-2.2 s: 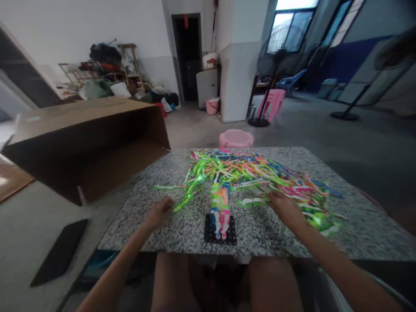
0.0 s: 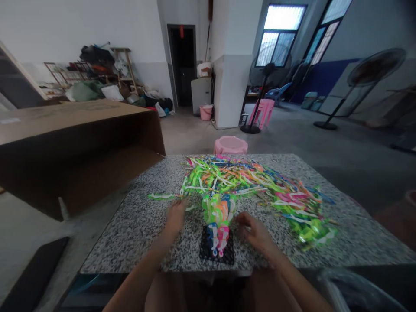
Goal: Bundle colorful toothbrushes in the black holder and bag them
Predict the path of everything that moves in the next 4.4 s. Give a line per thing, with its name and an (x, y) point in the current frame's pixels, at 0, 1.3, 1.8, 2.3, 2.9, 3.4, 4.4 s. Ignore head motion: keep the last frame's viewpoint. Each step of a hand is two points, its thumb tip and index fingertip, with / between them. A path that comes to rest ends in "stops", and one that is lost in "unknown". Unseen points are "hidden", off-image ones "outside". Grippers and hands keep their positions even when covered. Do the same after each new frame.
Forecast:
green and white toothbrush: (162, 198) (162, 198) (162, 198) (169, 201) (149, 214) (179, 203) (209, 211)
green and white toothbrush: hidden (312, 286) (324, 234) (285, 225) (241, 215) (239, 210) (237, 213)
left hand: (183, 206)/(188, 200) (210, 290)/(206, 274) unknown
right hand: (241, 226)/(235, 221) (313, 273)/(311, 281) (311, 243)/(319, 241) unknown

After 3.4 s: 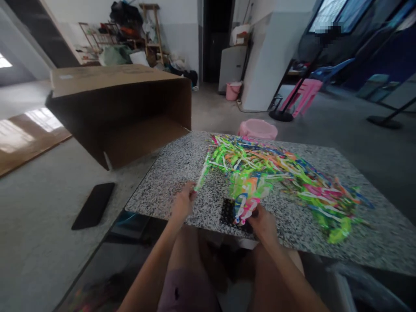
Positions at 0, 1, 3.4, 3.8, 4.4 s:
green and white toothbrush: (203, 173) (230, 186) hidden hidden hidden
green and white toothbrush: hidden (208, 159) (208, 159) (206, 170) (222, 191)
green and white toothbrush: hidden hidden (340, 222) (375, 204) (273, 203)
left hand: (196, 193)/(197, 186) (225, 205)/(231, 201) unknown
right hand: (247, 212)/(248, 211) (247, 210)/(247, 209) (374, 221)/(357, 205) (321, 220)/(316, 221) (251, 214)/(253, 211)

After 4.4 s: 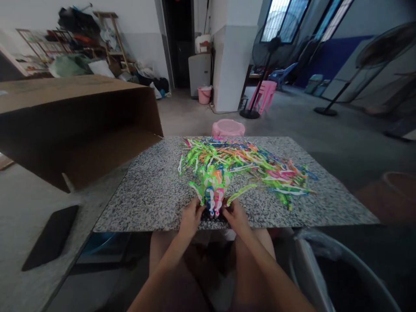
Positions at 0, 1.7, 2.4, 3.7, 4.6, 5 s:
green and white toothbrush: (181, 163) hidden (200, 195) (202, 191) stops
green and white toothbrush: hidden (308, 179) (247, 194) (225, 191) stops
blue and white toothbrush: hidden hidden hidden (279, 189) (175, 198) (170, 187)
green and white toothbrush: hidden hidden hidden hidden (265, 193) (246, 195)
right hand: (224, 207)/(225, 204) (315, 194)/(309, 194) (229, 210)/(233, 210) (292, 187)/(288, 185) (261, 212)/(263, 202) (227, 214)/(230, 215)

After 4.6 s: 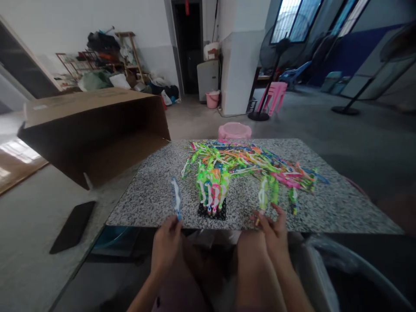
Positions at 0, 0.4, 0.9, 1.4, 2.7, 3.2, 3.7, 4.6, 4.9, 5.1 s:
blue and white toothbrush: (177, 197) (173, 187) stops
green and white toothbrush: (263, 194) (243, 195) (224, 195) (231, 191) (231, 191) (231, 191) (231, 191) hidden hidden hidden
green and white toothbrush: (186, 167) (186, 167) (186, 167) (185, 164) (183, 173) (183, 173) (179, 171) (207, 193) (203, 196) (206, 197)
left hand: (181, 222)/(180, 217) (191, 209)/(190, 199) (199, 213)/(203, 206) (187, 176)/(191, 177) (187, 278)/(190, 263) (172, 176)/(177, 173) (165, 171)/(167, 174) (213, 211)/(211, 211) (212, 212)/(209, 211) (201, 207)/(203, 207)
right hand: (259, 213)/(263, 204) (225, 214)/(229, 215) (219, 213)/(220, 215) (226, 210)/(227, 211) (199, 240)/(198, 246) unknown

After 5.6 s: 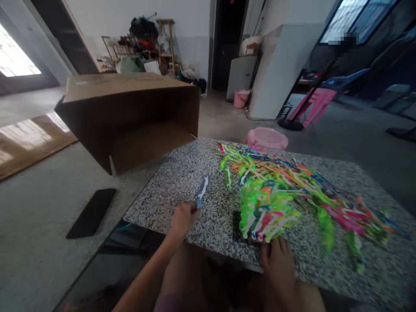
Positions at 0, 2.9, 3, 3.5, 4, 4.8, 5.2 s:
green and white toothbrush: (326, 231) (326, 231) (327, 222) (295, 241) (310, 217) (308, 224) (308, 224)
green, blue and white toothbrush: (356, 250) (356, 250) (356, 250) (365, 244) (300, 239) stops
pink and white toothbrush: hidden hidden hidden hidden hidden (340, 236) (281, 217)
orange and white toothbrush: hidden hidden hidden hidden hidden (357, 243) (334, 250)
left hand: (200, 211)/(199, 213) (210, 213)/(203, 210) (211, 231)/(202, 224) (297, 251)/(299, 239) (315, 233)/(319, 228) (312, 219)/(317, 213) (301, 229)/(292, 219)
right hand: (265, 242)/(264, 240) (315, 226)/(328, 221) (321, 237)/(329, 230) (364, 264)/(360, 261) (360, 231)/(359, 236) (353, 275)/(349, 258) (371, 260)/(344, 231)

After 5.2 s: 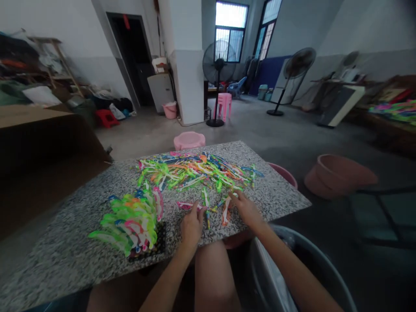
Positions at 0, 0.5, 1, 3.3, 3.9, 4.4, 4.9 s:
pink and white toothbrush: (187, 206) (175, 214) (176, 214) (126, 214) (117, 207) hidden hidden
orange and white toothbrush: (226, 210) (240, 183) (191, 182) (178, 204) hidden hidden hidden
pink and orange toothbrush bunch: hidden hidden hidden hidden hidden (199, 159) (203, 180)
left hand: (202, 208)/(199, 202) (199, 209)/(201, 205) (193, 206)/(197, 208) (128, 242)/(135, 242) unknown
right hand: (242, 204)/(228, 193) (234, 202)/(234, 199) (196, 195)/(197, 195) (167, 230)/(167, 229) (195, 206)/(197, 198) (192, 165)/(191, 166) (210, 175)/(208, 178)

